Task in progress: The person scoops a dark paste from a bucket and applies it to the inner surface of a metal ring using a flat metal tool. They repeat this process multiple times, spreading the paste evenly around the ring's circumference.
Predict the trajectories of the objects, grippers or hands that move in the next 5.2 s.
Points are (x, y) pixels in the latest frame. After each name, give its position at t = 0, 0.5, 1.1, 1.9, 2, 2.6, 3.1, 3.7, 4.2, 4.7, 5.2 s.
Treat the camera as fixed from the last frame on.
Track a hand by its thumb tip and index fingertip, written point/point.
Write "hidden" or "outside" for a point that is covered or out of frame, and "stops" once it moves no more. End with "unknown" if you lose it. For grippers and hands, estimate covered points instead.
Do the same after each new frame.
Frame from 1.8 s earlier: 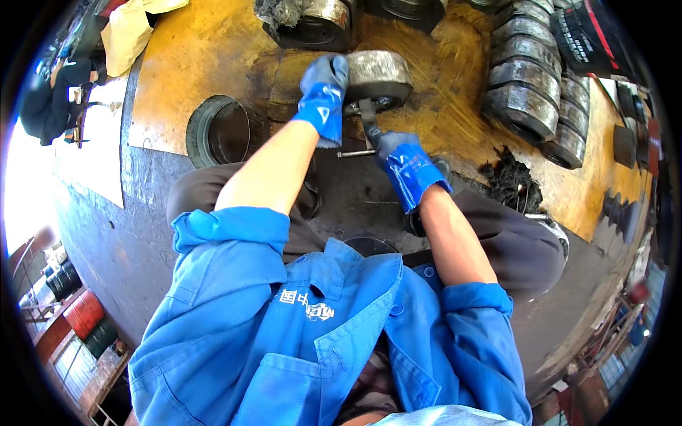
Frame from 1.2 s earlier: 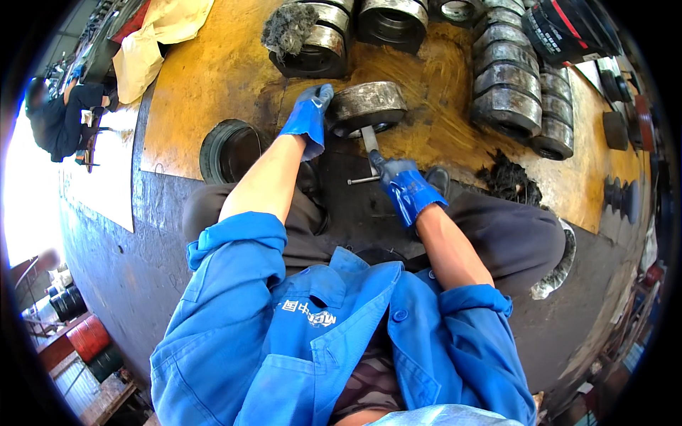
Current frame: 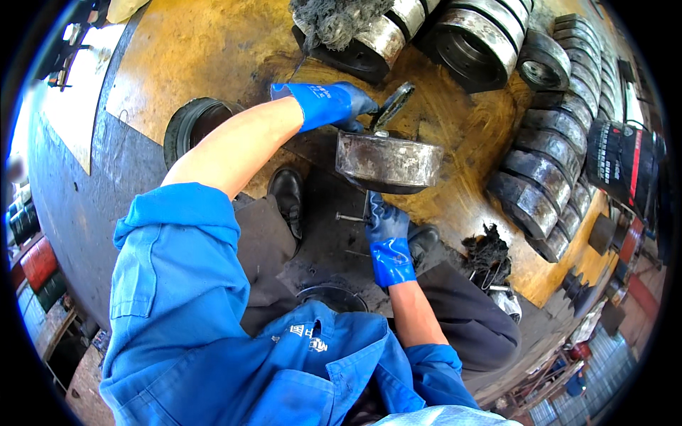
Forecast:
thin metal ring: (391, 108) (398, 103) (443, 47) hidden hidden hidden hidden outside (384, 144) (412, 191) (489, 184)
flat metal scraper with a bolt: (368, 202) (368, 201) (394, 233) (603, 391) (596, 390) (546, 313) (524, 341) (524, 351) (506, 321) (489, 286) (573, 292)
left hand: (354, 130)/(371, 112) (388, 123)/(375, 114) (411, 46)/(382, 34) unknown
right hand: (374, 217)/(375, 191) (378, 215)/(375, 194) (414, 272)/(408, 247) (544, 391)/(567, 361) (540, 389)/(561, 357) (509, 344)/(506, 310) (502, 361)/(463, 333) (514, 353)/(483, 360) (511, 336)/(483, 335) (498, 306)/(472, 305) (554, 328)/(533, 318)

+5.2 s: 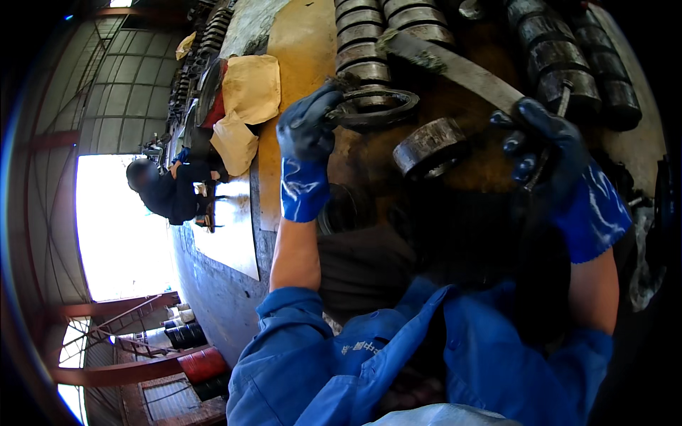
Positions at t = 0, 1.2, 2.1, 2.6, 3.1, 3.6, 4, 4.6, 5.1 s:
thin metal ring: (373, 105) (252, 138) (288, 106) (356, 124) (368, 135) (371, 157) (372, 160) (370, 148) (357, 126)
flat metal scraper with a bolt: (460, 70) (388, 118) (385, 121) (422, 115) (418, 107) (406, 143) (405, 144) (424, 128) (433, 117)
left hand: (329, 114)/(337, 96) (290, 120)/(312, 87) (315, 111)/(310, 97) (326, 116)/(330, 108) (347, 125)/(349, 128) (364, 146)/(355, 149) (366, 150)/(361, 152) (363, 137)/(358, 142) (343, 116)/(347, 122)
right hand: (527, 104)/(504, 123) (454, 145)/(441, 157) (456, 144)/(439, 167) (487, 138)/(474, 163) (484, 144)/(470, 120) (481, 166)/(454, 145) (479, 166)/(447, 148) (477, 155)/(457, 132) (468, 142)/(456, 129)

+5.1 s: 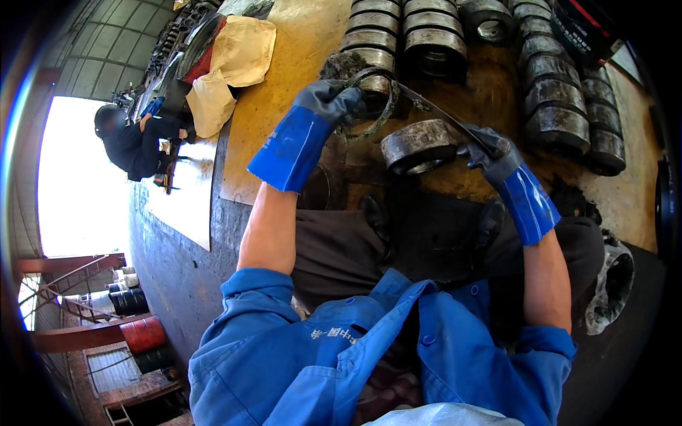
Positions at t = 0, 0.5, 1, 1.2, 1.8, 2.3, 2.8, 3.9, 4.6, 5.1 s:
thin metal ring: (365, 103) (362, 80) (371, 56) (372, 48) (358, 35) (351, 50) (361, 49) (352, 66) (373, 70) (368, 69)
flat metal scraper with a bolt: (442, 115) (434, 116) (420, 118) (418, 115) (434, 102) (437, 101) (554, 46) (607, 308) (584, 325) (593, 336)
left hand: (355, 90)/(356, 97) (354, 76)/(356, 76) (350, 71)/(355, 64) (346, 75)/(349, 64) (325, 61)/(334, 54) (319, 62)/(329, 60) (342, 61)/(352, 57) (333, 86)/(338, 89) (344, 87)/(348, 94) (337, 85)/(342, 87)
right hand: (469, 147)/(461, 131) (457, 146)/(451, 150) (451, 150)/(435, 157) (451, 149)/(433, 156) (471, 131)/(442, 139) (470, 133)/(457, 135) (583, 100)/(567, 81) (602, 317)/(600, 317) (572, 350)/(576, 342) (591, 345)/(589, 338)

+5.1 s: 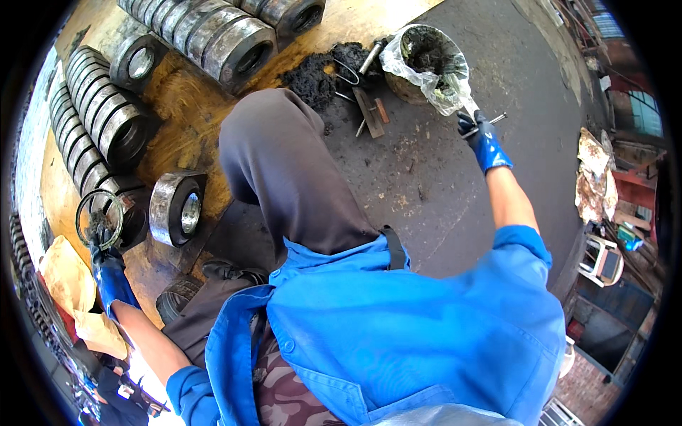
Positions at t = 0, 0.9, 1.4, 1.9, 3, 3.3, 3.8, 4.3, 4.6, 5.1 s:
thin metal ring: (99, 219) (93, 201) (88, 223) (83, 209) (101, 205) (104, 201) (101, 206) (91, 206) (100, 194) (83, 194)
flat metal scraper with a bolt: (469, 104) outside (102, 141) (111, 171) (90, 147) (100, 158) (85, 154) (96, 174) (91, 208) (80, 187)
left hand: (100, 254)/(104, 248) (89, 226)/(93, 210) (85, 253)/(88, 236) (83, 238)/(81, 229) (96, 229)/(100, 219) (102, 226)/(101, 217) (98, 229)/(100, 223) (90, 235)/(92, 224) (97, 224)/(101, 214) (106, 241)/(100, 217)
right hand: (476, 111)/(468, 109) (482, 16)/(452, 8) (117, 127)/(118, 148) (119, 145)/(125, 163) (107, 131)/(115, 140) (112, 144)/(121, 148) (111, 127)/(114, 143) (113, 142)/(119, 158) (110, 200)/(104, 195) (102, 175)/(102, 174)

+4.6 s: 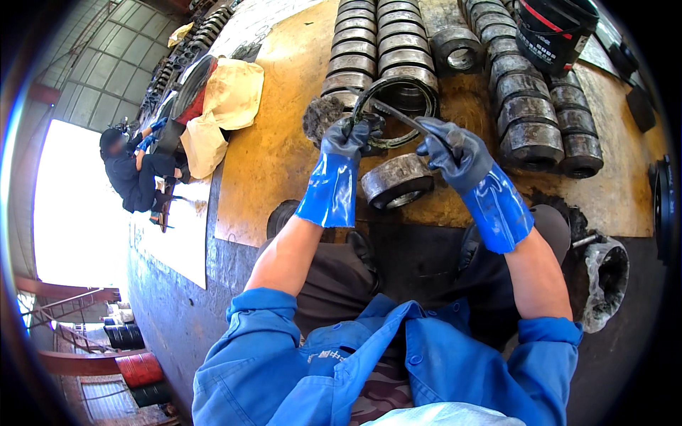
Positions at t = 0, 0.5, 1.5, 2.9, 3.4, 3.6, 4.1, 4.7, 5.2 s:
thin metal ring: (393, 112) (384, 93) (402, 96) (291, 61) (253, 93) (247, 103) (243, 110) (245, 113) (283, 93)
flat metal scraper with a bolt: (403, 117) (404, 92) (421, 99) (437, 59) (352, 83) (338, 100) (342, 108) (339, 123) (366, 129)
left hand: (366, 122)/(372, 120) (366, 144)/(368, 120) (400, 71)/(373, 69) (279, 92)/(290, 84) (288, 96)/(304, 76) (283, 97)/(304, 74) (307, 99)/(315, 75) (279, 108)/(289, 82) (271, 105)/(297, 88)
right hand: (430, 141)/(422, 128) (437, 117)/(426, 110) (441, 114)/(431, 107) (486, 98)/(468, 95) (415, 122)/(398, 113) (399, 131)/(384, 125) (400, 137)/(386, 128) (393, 145)/(379, 142) (409, 144)/(391, 160)

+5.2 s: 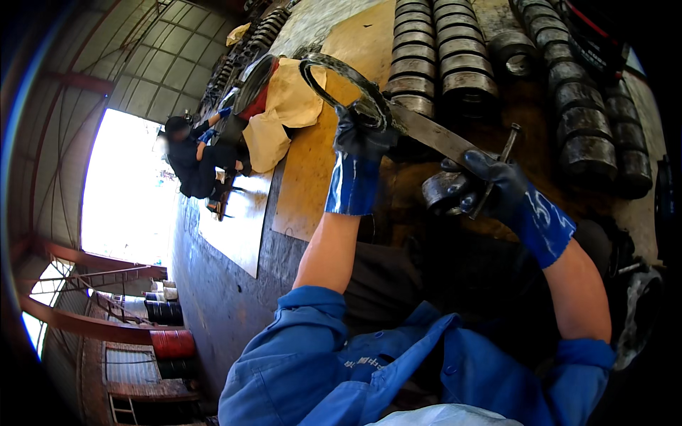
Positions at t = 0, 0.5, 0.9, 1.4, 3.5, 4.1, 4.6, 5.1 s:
thin metal ring: (346, 94) (372, 113) (393, 139) (425, 166) (420, 152) (408, 135) (396, 119) (390, 94)
flat metal scraper with a bolt: (428, 133) (454, 139) (467, 148) (467, 159) (464, 143) (474, 139) (467, 145) (454, 142)
left hand: (335, 105)/(361, 89) (342, 112)/(365, 109) (352, 127)/(364, 125) (397, 152)/(399, 147) (405, 143)/(407, 154) (393, 125)/(402, 135) (382, 118)/(392, 124) (375, 117)/(387, 116)
right hand: (470, 151)/(451, 166) (501, 151)/(484, 172) (519, 156)/(502, 182) (516, 165)/(504, 187) (512, 174)/(498, 153) (506, 164)/(501, 155) (497, 169)/(493, 172) (492, 166)/(483, 172)

